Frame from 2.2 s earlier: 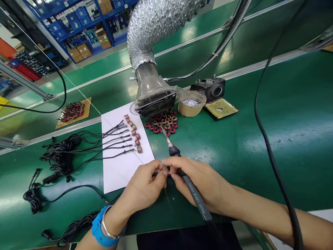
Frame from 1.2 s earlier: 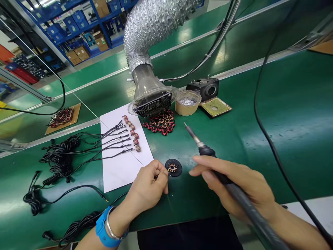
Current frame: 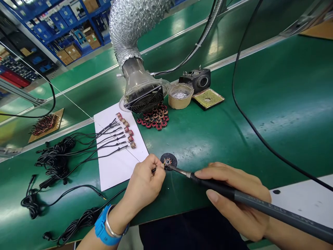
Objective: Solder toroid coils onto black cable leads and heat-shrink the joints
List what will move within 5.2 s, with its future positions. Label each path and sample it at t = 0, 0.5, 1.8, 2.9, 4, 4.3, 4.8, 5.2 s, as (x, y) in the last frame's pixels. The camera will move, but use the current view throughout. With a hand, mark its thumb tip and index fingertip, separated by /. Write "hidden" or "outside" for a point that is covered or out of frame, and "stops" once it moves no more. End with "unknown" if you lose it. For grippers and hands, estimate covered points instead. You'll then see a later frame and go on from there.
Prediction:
soldering iron: (245, 199) (246, 199) (187, 172) (191, 186) (248, 177) stops
bundled black cable: (78, 224) (78, 225) (83, 221) (75, 227) (84, 220) (86, 218) stops
thin solder wire: (87, 115) (88, 115) (85, 120) (79, 113) (89, 111) (87, 113) stops
left hand: (161, 166)/(161, 173) (162, 165)/(161, 172) (163, 168)/(164, 175) (165, 163)/(165, 174) (164, 160)/(164, 165) stops
right hand: (211, 188)/(199, 178) (217, 190)/(203, 179) (173, 165)/(164, 164) (175, 172)/(164, 165) (216, 172)/(207, 164) (215, 173)/(206, 164) (213, 175)/(204, 166) (219, 174)/(208, 165)

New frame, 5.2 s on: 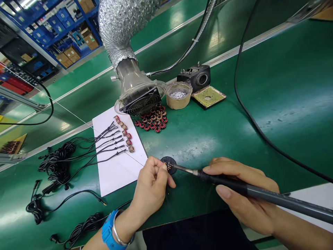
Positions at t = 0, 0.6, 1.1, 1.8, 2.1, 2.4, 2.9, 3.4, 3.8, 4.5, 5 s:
soldering iron: (251, 191) (252, 190) (260, 162) (203, 163) (185, 172) (188, 163) (192, 160) (190, 160) (195, 156) (201, 171) (193, 163)
copper-wound toroid coil: (167, 166) (167, 166) (167, 166) (167, 166) (167, 168) (174, 167) (180, 167) (176, 170) (178, 162) (178, 165) (178, 168)
bundled black cable: (83, 228) (83, 229) (84, 231) (82, 231) (82, 230) (83, 228) (80, 230) (77, 230) (75, 231) (79, 227) (84, 221)
thin solder wire: (83, 122) (83, 121) (78, 118) (75, 116) (76, 116) (76, 121) (74, 110) (77, 109) (78, 109) (87, 106) (83, 108)
left hand: (165, 164)/(165, 171) (164, 164)/(164, 171) (161, 162)/(162, 171) (166, 176)/(163, 162) (166, 175)/(166, 164) (167, 177)/(166, 165) (163, 171)/(164, 173) (164, 175)/(166, 179) (165, 176)/(168, 177) (169, 182)/(176, 178) (161, 177)/(166, 173)
right hand: (219, 182)/(207, 173) (219, 182)/(207, 173) (218, 152)/(207, 141) (183, 156)/(178, 155) (173, 167)/(166, 168) (177, 169)/(168, 159) (182, 174)/(166, 155) (177, 180)/(166, 160) (175, 165)/(169, 156) (180, 171)/(169, 172) (175, 173)/(163, 163)

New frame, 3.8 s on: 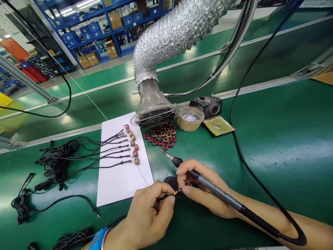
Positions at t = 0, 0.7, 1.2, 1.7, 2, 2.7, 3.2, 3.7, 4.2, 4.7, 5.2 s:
soldering iron: (207, 183) (211, 201) (203, 190) (204, 187) (205, 186) (203, 190) (207, 192) (213, 199) (212, 199) (198, 192) (185, 186)
copper-wound toroid coil: (186, 185) (185, 188) (184, 191) (191, 189) (192, 189) (190, 191) (190, 187) hidden hidden hidden hidden
bundled black cable: (74, 239) (76, 237) (81, 232) (83, 229) (82, 229) (79, 231) (76, 234) (77, 234) (71, 239) outside (66, 233)
thin solder wire: (101, 112) (109, 111) (107, 113) (107, 115) (108, 112) (108, 112) (107, 111) (106, 114) (101, 113) (80, 117) (34, 131)
left hand: (171, 197)/(174, 199) (175, 204)/(181, 201) (168, 197)/(173, 194) (170, 198)/(176, 196) (172, 200)/(176, 197) (172, 199)/(176, 199) (171, 199)/(176, 196) (170, 196)/(174, 197) (173, 201)/(174, 195) (154, 205)/(155, 198) (49, 247)/(56, 233)
right hand: (184, 187)/(179, 177) (189, 195)/(177, 194) (183, 196)/(172, 182) (184, 194)/(172, 179) (187, 196)/(171, 179) (182, 197)/(172, 183) (181, 196)/(177, 189) (187, 193)/(182, 194) (191, 193)/(182, 194) unknown

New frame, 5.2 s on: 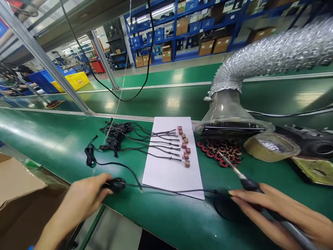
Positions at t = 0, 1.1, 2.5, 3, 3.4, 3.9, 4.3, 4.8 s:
soldering iron: (271, 210) (206, 177) (264, 201) (257, 217) (256, 222) (271, 220) (272, 223) (283, 227)
red toroid coil: hidden hidden (238, 182) (232, 201) (236, 202) (240, 200) (242, 203) (243, 202)
bundled black cable: (114, 185) (122, 149) (117, 144) stops
bundled black cable: (91, 154) (91, 154) (119, 179) (121, 177) (126, 177) (128, 178) stops
thin solder wire: (119, 103) (141, 112) (185, 102) (181, 104) (180, 105) (179, 106) (181, 107) (184, 106)
left hand: (108, 187)/(111, 181) (128, 172)/(131, 175) (216, 203)/(218, 199) (216, 204)/(216, 200) (214, 202)/(216, 196) (222, 208)/(218, 201) (226, 194)/(219, 204) (229, 205)/(223, 209)
right hand: (241, 200)/(235, 192) (192, 168)/(187, 163) (238, 186)/(244, 180) (237, 206)/(236, 198) (239, 205)/(233, 199) (248, 211)/(245, 191) (253, 212)/(247, 195) (260, 214)/(257, 201)

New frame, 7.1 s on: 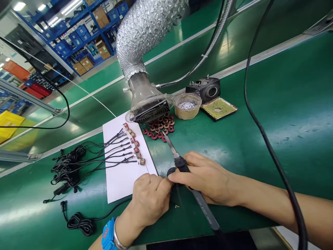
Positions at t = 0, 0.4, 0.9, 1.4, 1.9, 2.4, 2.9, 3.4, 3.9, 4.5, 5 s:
soldering iron: (194, 189) (201, 181) (201, 186) (182, 181) (178, 184) (186, 182) (177, 192) (183, 187) (182, 196) (235, 206) (242, 201)
bundled black cable: (81, 224) (81, 225) (77, 229) (67, 242) (72, 235) (72, 232) (72, 235) (71, 234) (74, 231) (82, 226) (85, 226)
thin solder wire: (107, 108) (106, 109) (91, 122) (80, 118) (80, 119) (87, 116) (89, 118) (82, 123) (81, 125) (95, 124) (98, 127)
left hand: (167, 183)/(171, 186) (171, 193)/(173, 191) (163, 188)/(161, 190) (153, 180)/(162, 185) (153, 176)/(158, 175) (159, 178)/(160, 185) (165, 183)/(169, 186) (160, 178)/(160, 187) (163, 179)/(163, 187) (160, 180)/(163, 184) (162, 179)/(165, 184)
right hand: (187, 177)/(171, 179) (190, 174)/(176, 167) (184, 179)/(173, 171) (165, 176)/(154, 166) (162, 177)/(160, 177) (167, 179)/(162, 173) (161, 183)/(151, 182) (169, 177)/(159, 180) (171, 186)/(160, 191) (208, 194)/(191, 175) (210, 192)/(199, 183)

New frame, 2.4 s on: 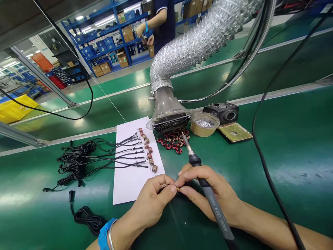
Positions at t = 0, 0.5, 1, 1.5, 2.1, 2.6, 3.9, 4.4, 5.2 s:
soldering iron: (209, 193) (200, 201) (207, 198) (204, 207) (269, 224) (272, 223) (272, 248) (255, 225) (212, 213)
bundled black cable: (89, 219) (88, 222) (88, 221) (90, 219) (92, 217) (96, 218) (98, 216) (99, 215) (103, 213)
thin solder wire: (119, 112) (118, 114) (112, 117) (110, 119) (120, 120) (122, 124) (122, 124) (121, 126) (124, 123)
left hand: (180, 184)/(176, 193) (181, 192)/(183, 197) (178, 186)/(175, 196) (180, 188)/(177, 196) (173, 189)/(176, 194) (175, 188)/(178, 194) (177, 189)/(179, 197) (179, 188)/(180, 198) (182, 188)/(181, 203)
right hand: (186, 188)/(185, 180) (181, 190)/(175, 185) (189, 185)/(183, 186) (190, 195)/(181, 197) (234, 210)/(219, 187) (233, 209)/(222, 198) (237, 230)/(221, 213) (218, 199)/(210, 185) (194, 194)/(183, 191)

